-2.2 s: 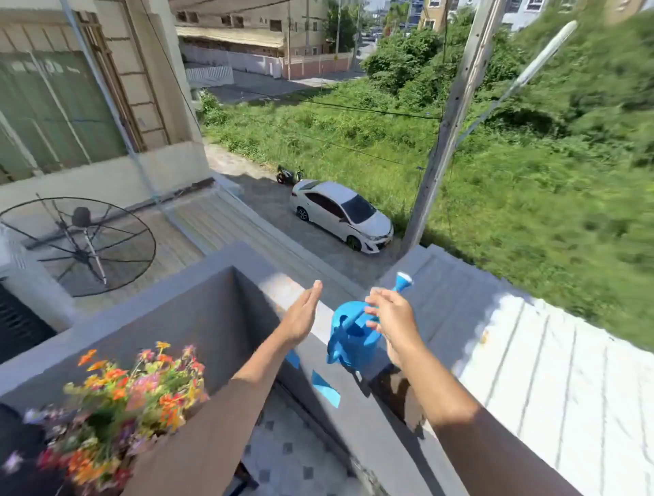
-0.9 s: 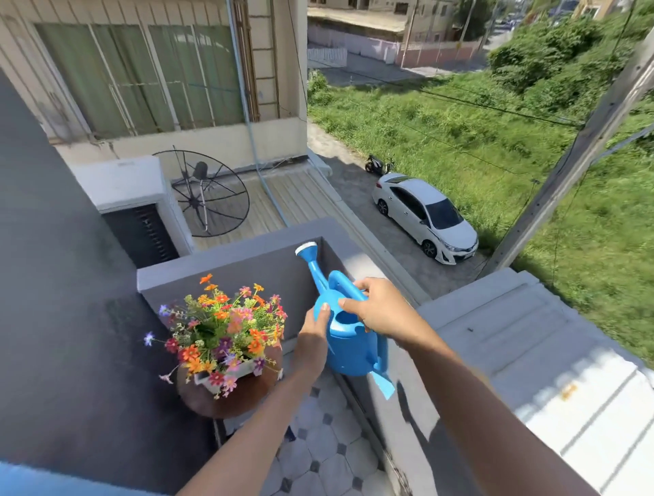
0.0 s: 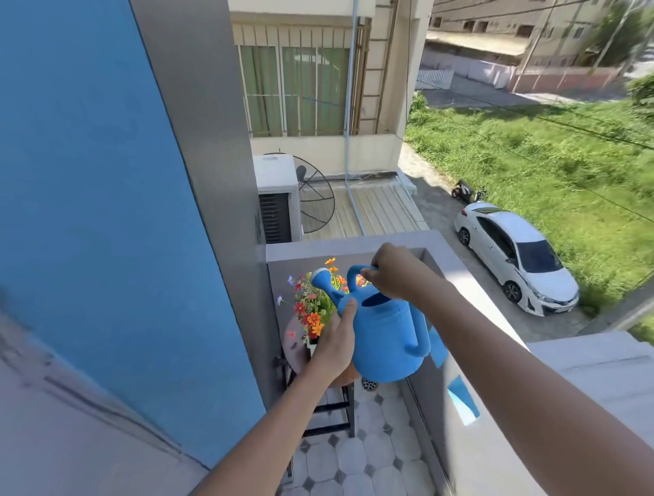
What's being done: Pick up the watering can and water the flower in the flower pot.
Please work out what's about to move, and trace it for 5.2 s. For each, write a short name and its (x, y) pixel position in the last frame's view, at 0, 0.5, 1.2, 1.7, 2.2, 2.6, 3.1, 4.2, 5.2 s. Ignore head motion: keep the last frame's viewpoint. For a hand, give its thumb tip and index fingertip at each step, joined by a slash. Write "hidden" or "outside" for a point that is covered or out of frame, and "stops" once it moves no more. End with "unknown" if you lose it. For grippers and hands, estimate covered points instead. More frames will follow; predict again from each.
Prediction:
blue watering can: (383, 335) (403, 334) (427, 332) (387, 331) (401, 355) (429, 365) (462, 362) (412, 356) (425, 347)
left hand: (357, 296)/(374, 308) (376, 293)/(384, 310) (401, 288)/(409, 308) (356, 290)/(368, 311) (371, 313)/(376, 330) (395, 320)/(395, 338) (428, 313)/(429, 329) (379, 312)/(386, 333) (406, 298)/(411, 323)
right hand: (365, 267)/(383, 276) (385, 266)/(405, 273) (408, 260)/(425, 270) (370, 259)/(390, 268) (370, 282)/(395, 294) (405, 290)/(423, 306) (440, 287)/(466, 295) (380, 284)/(405, 298) (422, 278)/(433, 291)

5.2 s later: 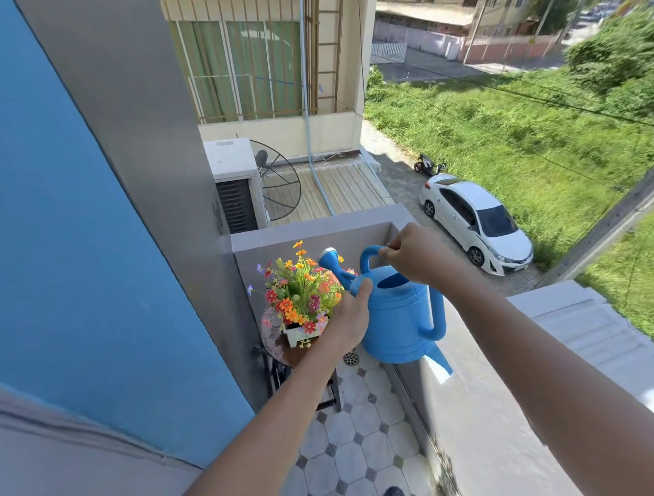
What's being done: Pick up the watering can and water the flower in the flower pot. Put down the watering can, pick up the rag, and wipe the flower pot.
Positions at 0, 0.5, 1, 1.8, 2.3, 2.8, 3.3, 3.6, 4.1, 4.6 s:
blue watering can: (395, 316) (402, 319) (435, 324) (520, 306) (511, 310) stops
brown rag: (545, 399) (545, 399) (545, 399) (545, 399) (545, 399) (520, 404) (513, 412) (491, 387) (382, 372) (376, 369)
left hand: (373, 271)/(381, 295) (384, 275)/(386, 295) (422, 293)/(419, 300) (512, 288)/(505, 296) (504, 289)/(500, 292) (569, 341)/(564, 337) (535, 384)/(525, 379) (515, 369)/(516, 371) (394, 346)/(393, 342) (337, 327)/(339, 329)
right hand: (388, 250)/(399, 261) (398, 254)/(413, 269) (450, 280)/(453, 289) (532, 288)/(524, 287) (522, 297)/(515, 299) (567, 383)/(557, 371) (557, 413)/(555, 399) (515, 395)/(528, 374) (393, 361)/(392, 357) (384, 341)/(383, 355)

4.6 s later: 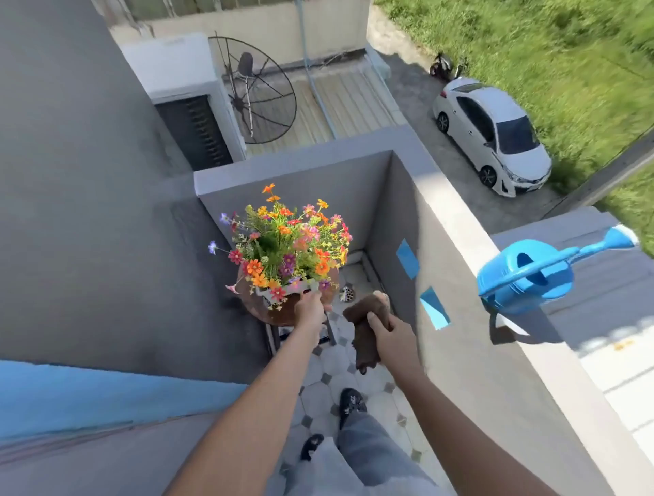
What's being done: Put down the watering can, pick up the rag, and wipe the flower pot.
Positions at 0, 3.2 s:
white pot of colorful flowers: (286, 256) (278, 172)
brown rag: (366, 325) (355, 167)
left hand: (317, 293)/(320, 294) (296, 211)/(300, 213)
right hand: (370, 315)/(368, 330) (352, 191)/(344, 192)

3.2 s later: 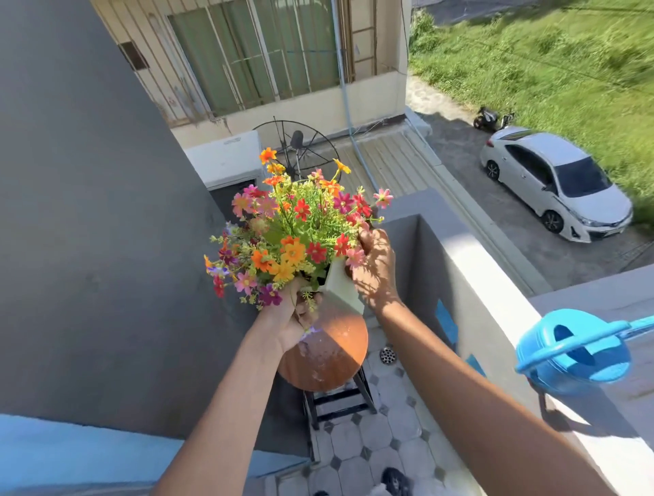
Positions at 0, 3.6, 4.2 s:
white pot of colorful flowers: (301, 245) (308, 235) (298, 232)
brown rag: (368, 240) (381, 230) (365, 257)
left hand: (309, 286)/(311, 289) (323, 273)/(324, 281) (315, 272)/(310, 277)
right hand: (360, 266)/(353, 267) (396, 231)/(384, 252) (357, 273)/(356, 253)

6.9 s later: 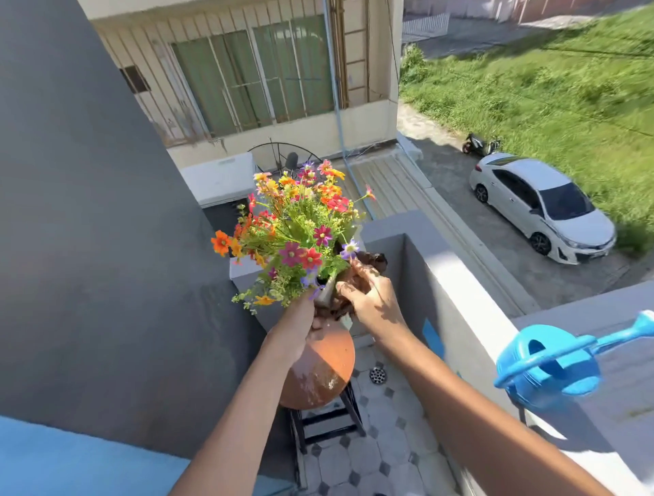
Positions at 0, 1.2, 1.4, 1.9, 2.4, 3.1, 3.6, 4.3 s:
white pot of colorful flowers: (299, 243) (288, 238) (284, 233) (311, 236) (326, 231) (303, 240) (293, 238) (300, 253)
brown rag: (360, 274) (363, 228) (360, 266) (380, 255) (379, 278) (353, 288) (351, 290) (339, 306)
left hand: (311, 293)/(326, 298) (307, 282)/(312, 282) (303, 282)/(307, 283) (279, 285)/(287, 293) (279, 261)/(291, 281) (313, 291)/(329, 298) (301, 287)/(314, 291) (307, 297)/(313, 307)
right hand: (342, 285)/(346, 269) (361, 240)/(354, 223) (358, 272)/(354, 253) (372, 222)/(365, 228) (363, 240)/(378, 249) (351, 278)/(343, 262) (346, 302)/(338, 281) (349, 306)/(352, 292)

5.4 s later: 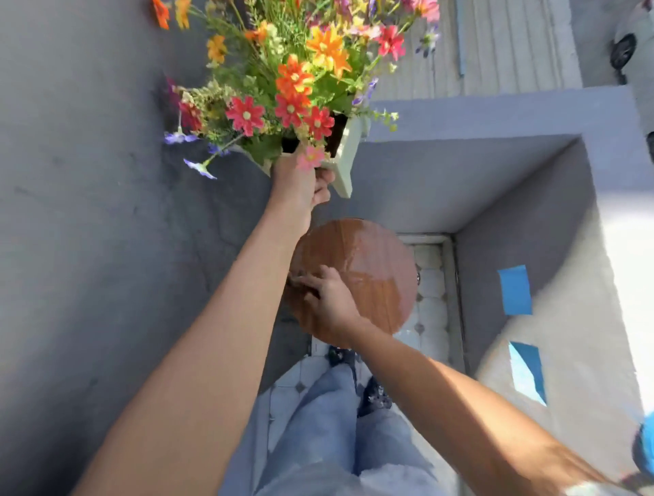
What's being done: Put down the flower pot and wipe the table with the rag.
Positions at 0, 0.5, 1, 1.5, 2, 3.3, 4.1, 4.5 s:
white pot of colorful flowers: (291, 92) (282, 90) (277, 86) (275, 99) (278, 103) (276, 165) (276, 148) (272, 152)
brown rag: (298, 283) (374, 225) (293, 280) (355, 218) (348, 268) (335, 292) (370, 307) (386, 259)
left hand: (307, 161)/(322, 164) (299, 153)/(314, 152) (289, 144)/(310, 140) (287, 156)/(306, 151) (289, 164)/(311, 157) (286, 218)/(308, 214) (286, 203)/(306, 196) (285, 203)/(305, 200)
right hand: (312, 296)/(299, 280) (378, 240)/(370, 227) (295, 299)/(291, 291) (357, 243)/(349, 224) (354, 288)/(341, 273) (337, 317)/(326, 300) (381, 336)/(366, 322) (393, 284)/(386, 270)

